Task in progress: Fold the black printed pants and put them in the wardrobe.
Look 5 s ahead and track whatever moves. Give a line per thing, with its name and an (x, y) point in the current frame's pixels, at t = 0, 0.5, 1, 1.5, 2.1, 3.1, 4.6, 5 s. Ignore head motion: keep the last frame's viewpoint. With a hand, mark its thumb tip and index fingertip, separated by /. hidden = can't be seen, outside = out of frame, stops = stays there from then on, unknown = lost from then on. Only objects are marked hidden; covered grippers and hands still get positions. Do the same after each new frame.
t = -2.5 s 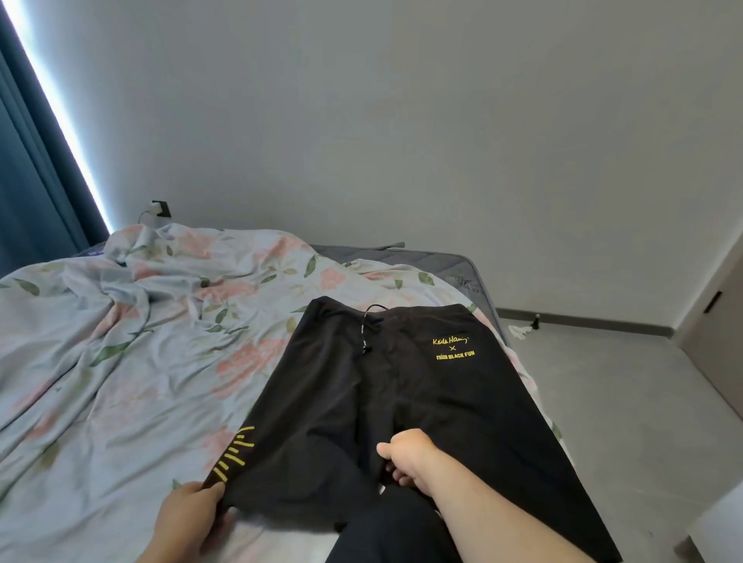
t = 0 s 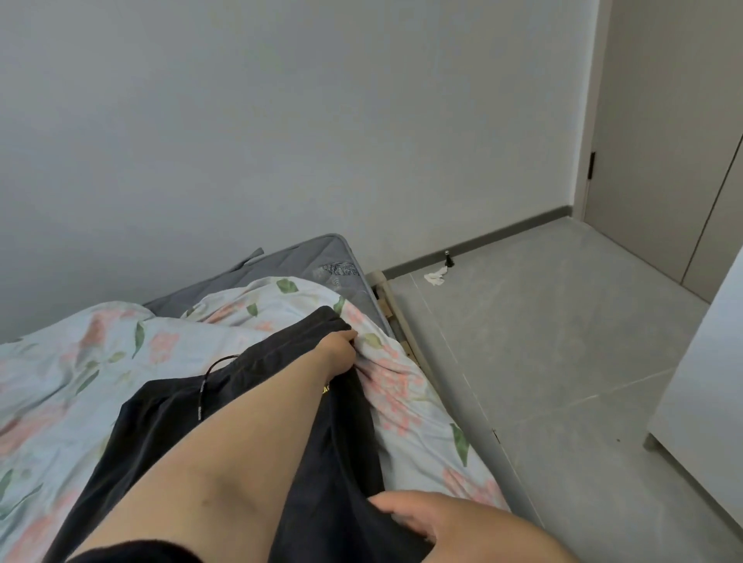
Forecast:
black shorts with yellow print: (313, 464) (204, 452) (178, 510) outside outside outside (178, 505) (154, 539)
left hand: (349, 347)/(355, 339) (173, 348)/(183, 339) outside/(69, 551) outside outside outside (105, 427)/(108, 439) outside
right hand: outside/(270, 546) outside outside outside outside outside/(168, 507) outside/(204, 539) outside/(202, 523)

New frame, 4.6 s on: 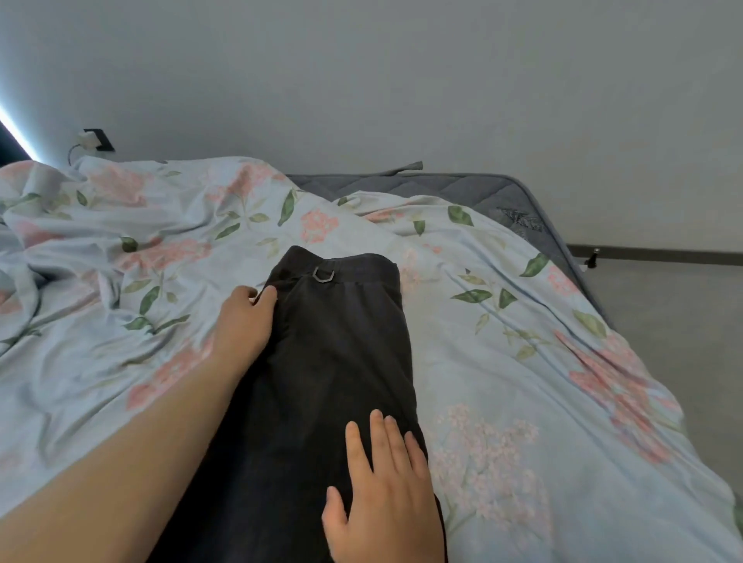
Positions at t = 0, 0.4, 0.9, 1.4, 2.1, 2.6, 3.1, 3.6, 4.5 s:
black shorts with yellow print: (319, 400) (308, 429) (298, 491) (281, 548) hidden hidden hidden outside outside
left hand: (272, 287)/(264, 300) (222, 448)/(191, 480) (210, 471)/(184, 510) outside unknown
right hand: (325, 520)/(352, 452) (335, 492)/(357, 436) (375, 509)/(386, 446) outside outside unknown

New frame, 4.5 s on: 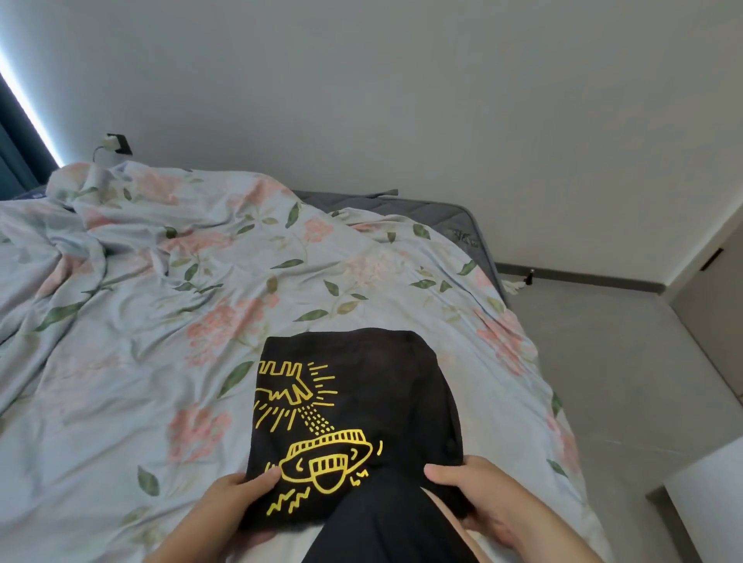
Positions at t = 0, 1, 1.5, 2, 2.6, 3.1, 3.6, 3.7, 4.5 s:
black shorts with yellow print: (354, 418) (412, 388) (407, 361) (404, 365) (406, 365) (407, 388) (411, 393) (411, 393) (405, 394)
left hand: (286, 478)/(282, 489) (324, 317)/(321, 311) (370, 304)/(358, 293) (390, 359)/(380, 333) (362, 301)/(359, 293) (331, 398)/(328, 392) (409, 390)/(400, 355) (401, 384)/(394, 345) (360, 368)/(334, 365)
right hand: (423, 477)/(424, 474) (535, 344)/(496, 311) (443, 327)/(459, 297) (420, 370)/(417, 348) (470, 318)/(464, 307) (493, 416)/(472, 409) (426, 377)/(437, 354) (436, 386)/(440, 358) (445, 395)/(495, 381)

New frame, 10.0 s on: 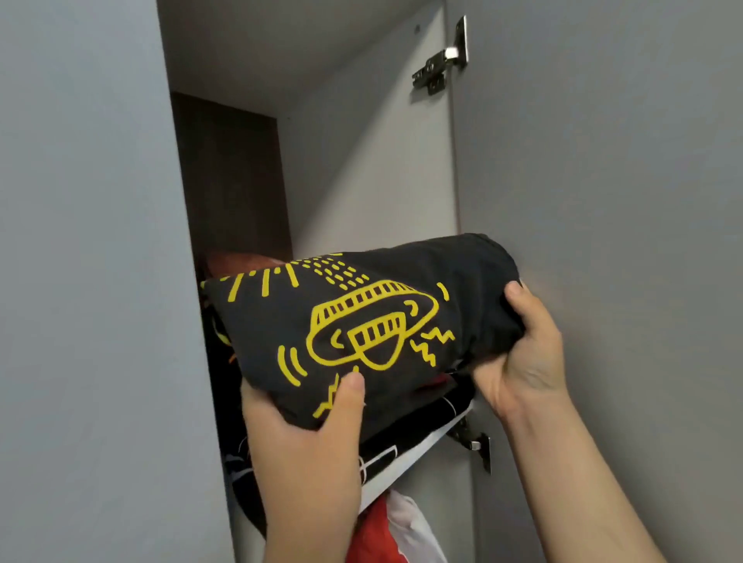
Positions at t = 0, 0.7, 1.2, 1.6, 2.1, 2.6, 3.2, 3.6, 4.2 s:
black shorts with yellow print: (366, 325) (337, 340) (352, 325) (339, 343) (337, 355) (332, 359) (341, 353) stops
left hand: (356, 382)/(285, 348) (341, 349)/(268, 341) (394, 309)/(328, 262) (352, 346)/(304, 328) (360, 365)/(309, 359) (370, 438)/(323, 360) outside/(361, 474) outside outside
right hand: (493, 290)/(481, 266) (412, 324)/(421, 303) (395, 291)/(395, 276) (367, 316)/(370, 337) (366, 324)/(386, 355) (390, 331)/(373, 331) (425, 492)/(429, 432) outside outside

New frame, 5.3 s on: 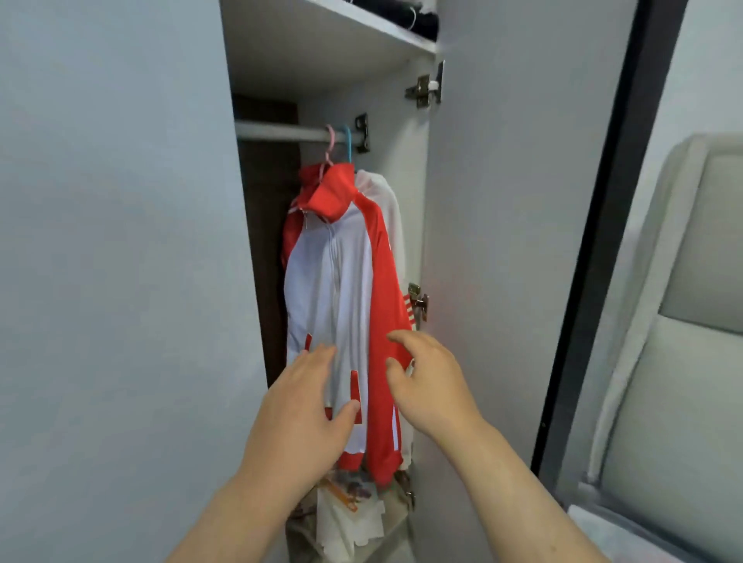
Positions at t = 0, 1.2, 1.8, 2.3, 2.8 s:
white wardrobe door with black handle: (517, 267) (457, 216) (370, 225) (359, 242) (356, 254)
left hand: (358, 396)/(334, 331) (282, 352)/(257, 288) (180, 307)/(164, 243) (177, 303)/(163, 236) (175, 303)/(161, 235)
right hand: (390, 355)/(385, 326) (425, 302)/(456, 262) (328, 299)/(320, 262) (300, 304)/(307, 263) (299, 316)/(305, 274)

